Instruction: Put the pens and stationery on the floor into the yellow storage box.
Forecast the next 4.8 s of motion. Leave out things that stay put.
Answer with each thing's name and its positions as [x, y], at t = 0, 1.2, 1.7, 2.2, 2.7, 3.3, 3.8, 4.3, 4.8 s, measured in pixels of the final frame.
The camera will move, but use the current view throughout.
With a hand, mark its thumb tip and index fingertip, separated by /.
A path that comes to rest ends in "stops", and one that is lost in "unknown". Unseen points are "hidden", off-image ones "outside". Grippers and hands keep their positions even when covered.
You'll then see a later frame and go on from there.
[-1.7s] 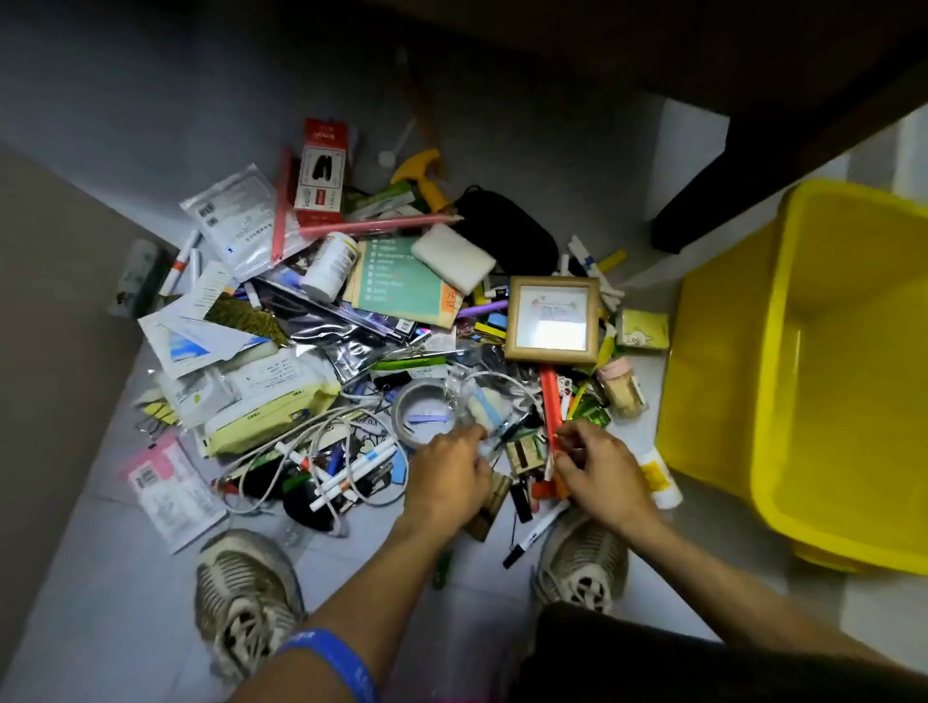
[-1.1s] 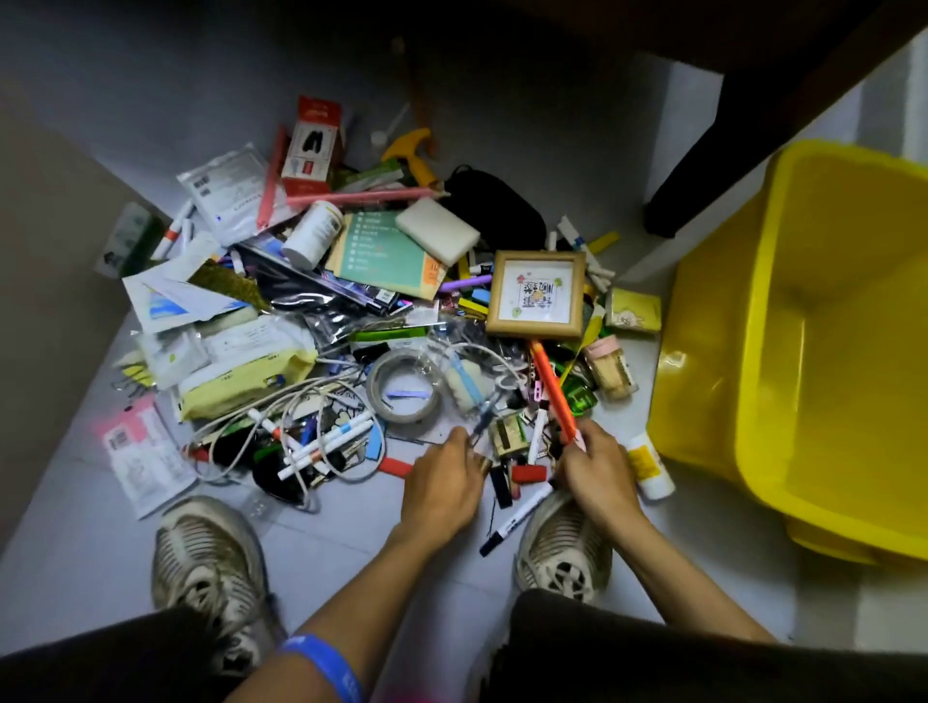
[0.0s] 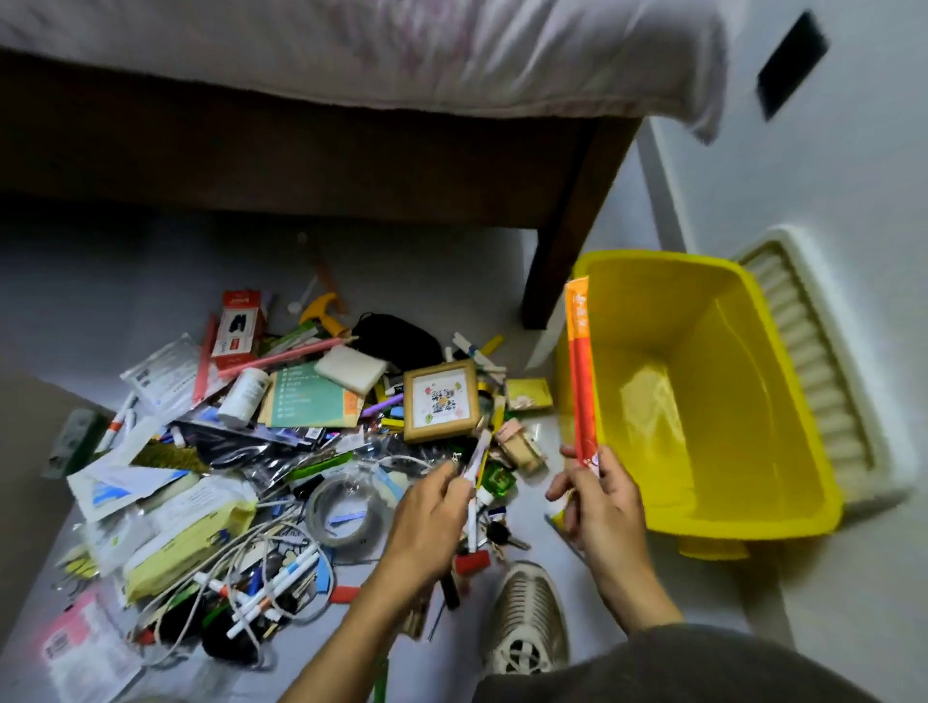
long red and orange packet: [581, 374] [666, 447] stops
slim pen: [477, 457] hidden hidden [634, 382] stops
white marker with black band: hidden [462, 490] [408, 537] [377, 444] [357, 469] [638, 372] hidden hidden hidden
white markers with blue bands: [273, 588] [273, 588] [259, 513] [246, 443] [345, 461] [627, 348] [637, 438] stops
white cable: [232, 580] [232, 580] [232, 580] [261, 479] [248, 548] [254, 571] [254, 571] [284, 537] [262, 470]
left hand: [482, 475]/[482, 498] [350, 549]/[358, 541] [282, 551]/[275, 550] [238, 475]/[235, 466] [325, 453]/[351, 456] [433, 447]/[430, 416] [374, 500]/[349, 458] [266, 569]/[245, 508] [259, 465]/[266, 437]
right hand: [581, 461]/[569, 452] [453, 515]/[468, 526] [403, 551]/[399, 561] [358, 466]/[346, 465] [317, 502]/[320, 495] [613, 384]/[620, 373] [441, 518]/[430, 485] [366, 531]/[347, 513] [299, 508]/[299, 410]

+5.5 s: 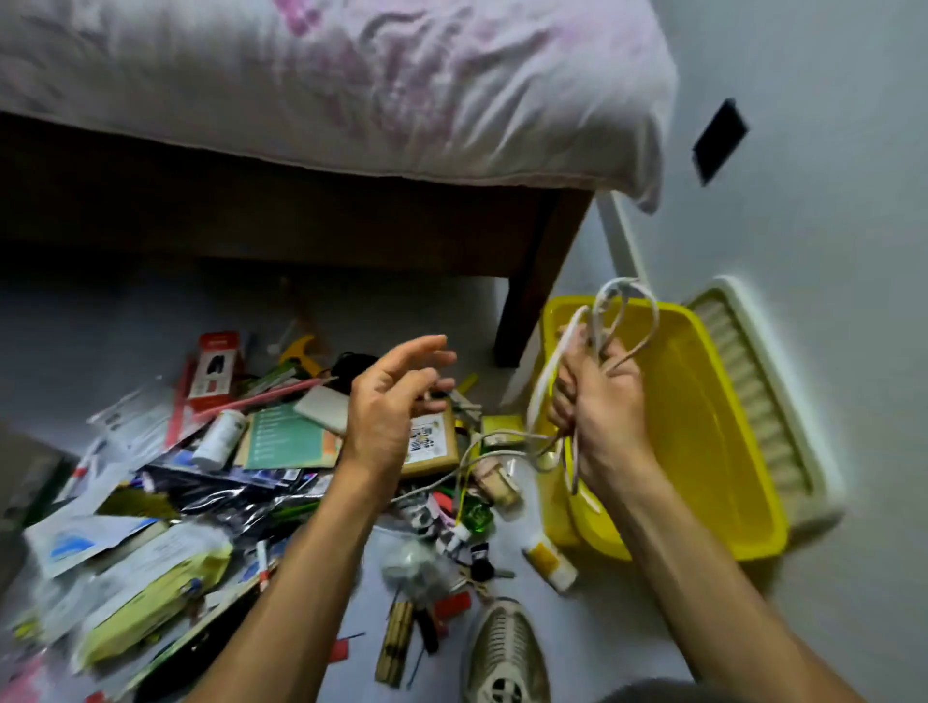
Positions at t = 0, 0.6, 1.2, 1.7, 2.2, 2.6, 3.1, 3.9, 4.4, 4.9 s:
white cable: [594, 355] [700, 397] [603, 401] [688, 320] [617, 452] [598, 449] [627, 434] [603, 447] stops
white bottle with yellow label: [550, 562] [550, 562] [550, 562] [550, 562] [550, 562] [550, 562] [550, 562] [550, 562] [519, 569] [569, 464]
clear bag with white and blue item: [416, 568] [416, 568] [416, 568] [416, 568] [416, 568] [416, 568] [416, 568] [416, 568] [436, 622] [474, 481]
left hand: [435, 376]/[448, 346] [551, 435]/[524, 405] [498, 392]/[509, 411] [519, 329]/[521, 296] [525, 452]/[526, 417] [570, 432]/[568, 366] [581, 431]/[564, 429] [479, 457]/[492, 445] [417, 638]/[438, 586] [495, 457]/[477, 448]
right hand: [564, 331]/[564, 344] [682, 317]/[679, 319] [555, 371]/[544, 344] [702, 308]/[705, 309] [643, 476]/[649, 446] [610, 478]/[617, 456] [625, 454]/[639, 436] [517, 460]/[524, 415] [521, 583]/[525, 534] [562, 467]/[604, 429]

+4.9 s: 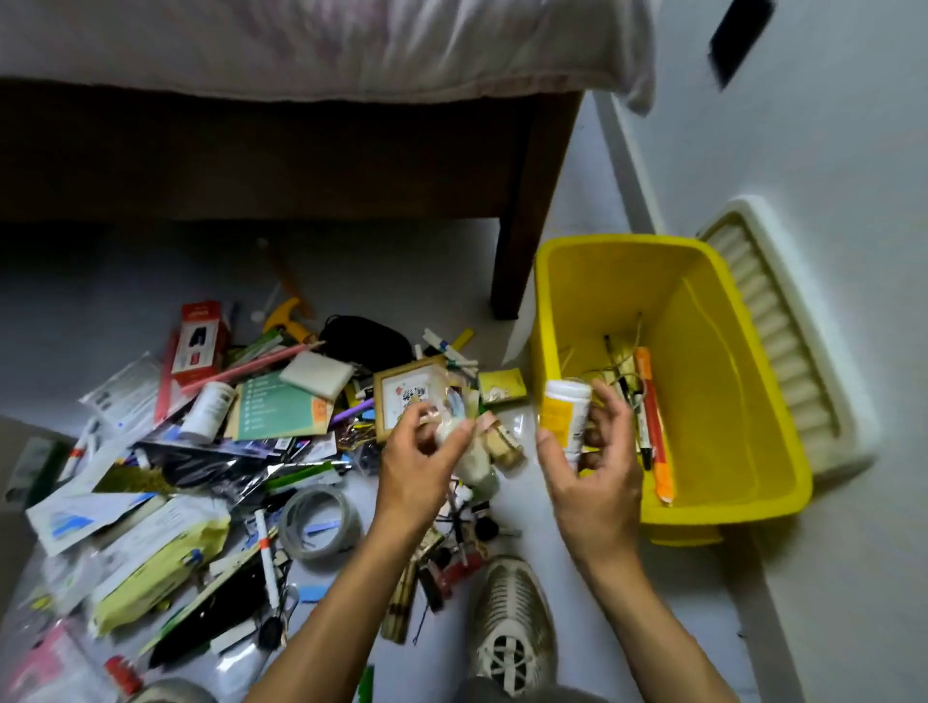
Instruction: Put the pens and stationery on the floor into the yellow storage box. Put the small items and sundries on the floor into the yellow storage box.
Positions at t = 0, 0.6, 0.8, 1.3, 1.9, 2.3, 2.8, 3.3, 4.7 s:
white bottle with yellow label: [563, 420] [572, 361] stops
clear bag with white and blue item: [461, 442] [593, 475] stops
green bottle with white cap: [476, 478] [476, 478] [472, 479] [460, 508] [580, 403] [579, 419] hidden hidden hidden
small green and cream box: hidden hidden hidden hidden [507, 379] [556, 373] [616, 366] stops
wooden picture frame: [412, 397] [412, 397] [412, 397] [412, 397] [412, 397] [412, 397] [408, 398] [408, 414] [590, 411]
left hand: [480, 417]/[462, 408] [437, 455]/[440, 436] [430, 530]/[421, 494] [437, 547]/[417, 505] [527, 380]/[500, 377] [510, 400]/[504, 376] [394, 435]/[384, 402] [384, 432]/[370, 420] [424, 463]/[418, 438]
right hand: [551, 424]/[599, 380] [499, 463]/[488, 442] [468, 492]/[467, 448] [439, 518]/[466, 497] [575, 397]/[579, 388] [598, 411]/[608, 374] [433, 413]/[454, 389] [435, 416]/[450, 402] [480, 444]/[471, 419]

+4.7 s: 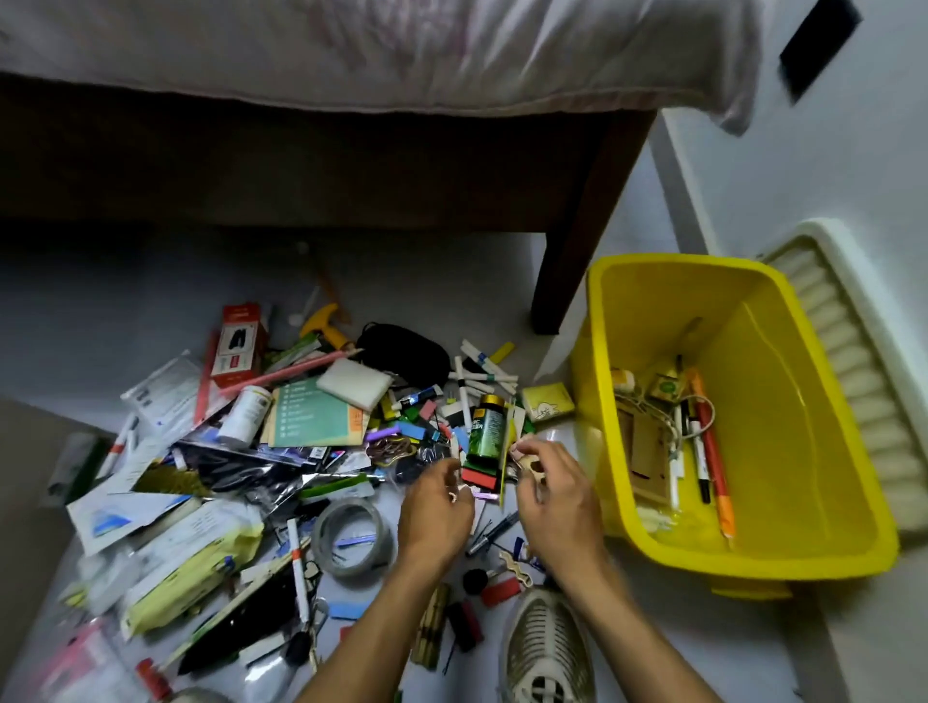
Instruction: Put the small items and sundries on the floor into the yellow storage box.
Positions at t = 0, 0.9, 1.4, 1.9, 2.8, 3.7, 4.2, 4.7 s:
green bottle with gold cap: [487, 431] [547, 401] [638, 454] [713, 497] stops
toothpick jar with pink lid: [531, 467] [609, 431] [656, 498] [656, 498] hidden hidden hidden hidden
brass lock cylinder: [431, 626] [431, 626] [434, 628] [437, 629] [437, 622] [438, 595] [391, 621] [384, 688]
pink and black block: [464, 625] [464, 625] [464, 625] [464, 625] [465, 623] [427, 617] [405, 614] hidden
small green stick: hidden hidden hidden outside outside outside outside [385, 699]
black and silver pen: [493, 533] [493, 533] [480, 538] [468, 542] [461, 567] [484, 562] [478, 579] [376, 608]
left hand: [464, 485]/[458, 457] [568, 425]/[557, 403] [578, 416]/[580, 404] [436, 581]/[421, 582] [469, 626]/[433, 615] [441, 600]/[430, 590] [413, 596]/[409, 574] outside/[367, 693]
right hand: [528, 471]/[519, 444] [602, 455]/[650, 418] [695, 460]/[704, 444] [497, 541]/[484, 520] [473, 587]/[465, 562] [495, 567]/[496, 560] [490, 592]/[494, 572] [372, 625]/[381, 602]

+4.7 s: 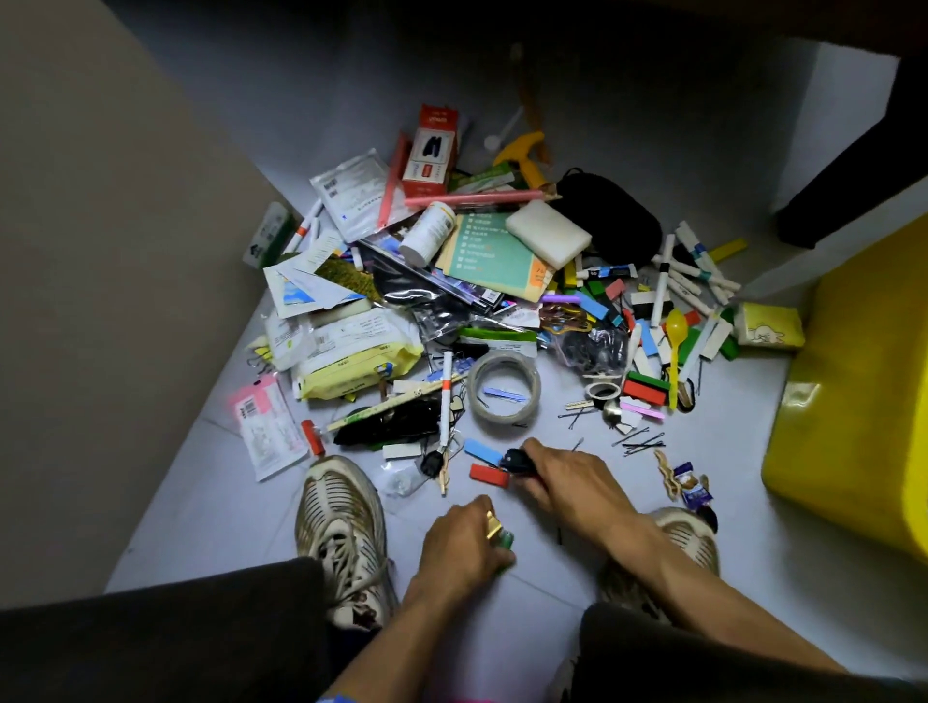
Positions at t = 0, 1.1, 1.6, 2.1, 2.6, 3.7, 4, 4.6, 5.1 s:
brass lock cylinder: [493, 526] [528, 433] outside hidden hidden hidden hidden hidden hidden
small green stick: [503, 538] [554, 410] outside hidden hidden hidden hidden hidden hidden
black and silver pen: [519, 462] [625, 387] outside hidden hidden hidden hidden hidden hidden
blue domino block: [483, 452] [595, 418] outside hidden hidden hidden hidden hidden hidden
red domino block: [489, 474] [614, 427] outside hidden hidden hidden hidden hidden hidden
clear bag of black parts: [590, 349] [590, 349] [590, 349] [590, 349] [587, 357] outside outside stops
small blue clips: [690, 486] [690, 486] [690, 486] [690, 486] [690, 486] [690, 486] [690, 486] [685, 447] hidden
left hand: [516, 550]/[488, 526] [554, 393]/[562, 400] outside [745, 356]/[769, 364] [567, 369]/[578, 326] [683, 348]/[691, 335] [631, 424]/[631, 407] [556, 505]/[557, 507] [566, 488]/[564, 488]
right hand: [513, 475]/[524, 459] [617, 406]/[584, 423] outside outside/[904, 376] [602, 379]/[599, 329] outside [719, 479]/[729, 459] [667, 449]/[674, 435] outside

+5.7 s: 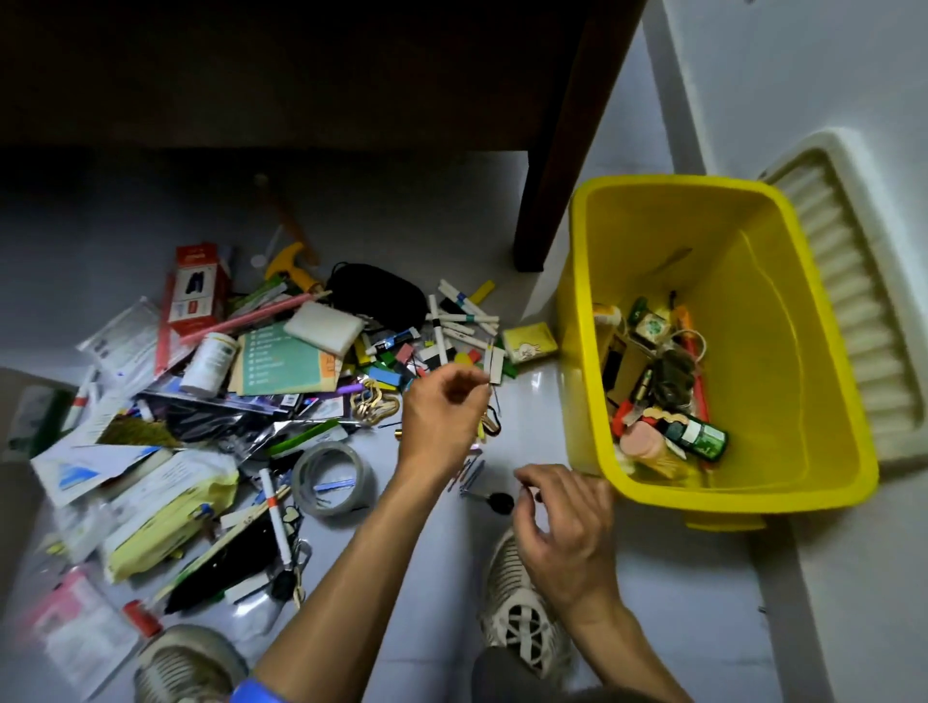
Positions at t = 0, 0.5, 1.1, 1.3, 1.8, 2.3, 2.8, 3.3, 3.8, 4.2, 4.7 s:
black-headed key: [494, 502] hidden hidden hidden [426, 471] [431, 493] [640, 403] hidden hidden hidden hidden
small white tape rolls: [429, 472] [437, 467] [434, 476] [433, 479] [426, 479] [421, 479] [586, 341] [657, 386] stops
small metal spoon: hidden hidden hidden [425, 452] [447, 471] [420, 433] [663, 280] hidden hidden hidden hidden
yellow plastic spoon: [470, 388] [470, 388] [470, 388] [470, 388] [499, 391] [502, 453] stops
white marker with black band: [439, 332] [439, 332] [439, 332] [439, 332] [439, 332] [439, 332] [439, 332] [439, 332] [439, 332] [412, 353] [390, 350]
left hand: [488, 392]/[494, 384] [429, 480]/[420, 447] [428, 474]/[422, 462] [445, 468]/[433, 454] [406, 487]/[403, 462] [425, 460]/[429, 442] [646, 335]/[659, 312] [481, 340]/[499, 335] [445, 360]/[450, 351] [409, 361]/[405, 347] [407, 353]/[411, 348]
right hand: [527, 490]/[516, 474] [477, 491]/[476, 486] [448, 466]/[452, 440] [458, 465]/[467, 443] [464, 462]/[478, 435] [433, 459]/[423, 442] [659, 343]/[660, 314] [552, 361]/[542, 334] [459, 329]/[463, 294] [442, 337]/[457, 307] [440, 328]/[438, 325]

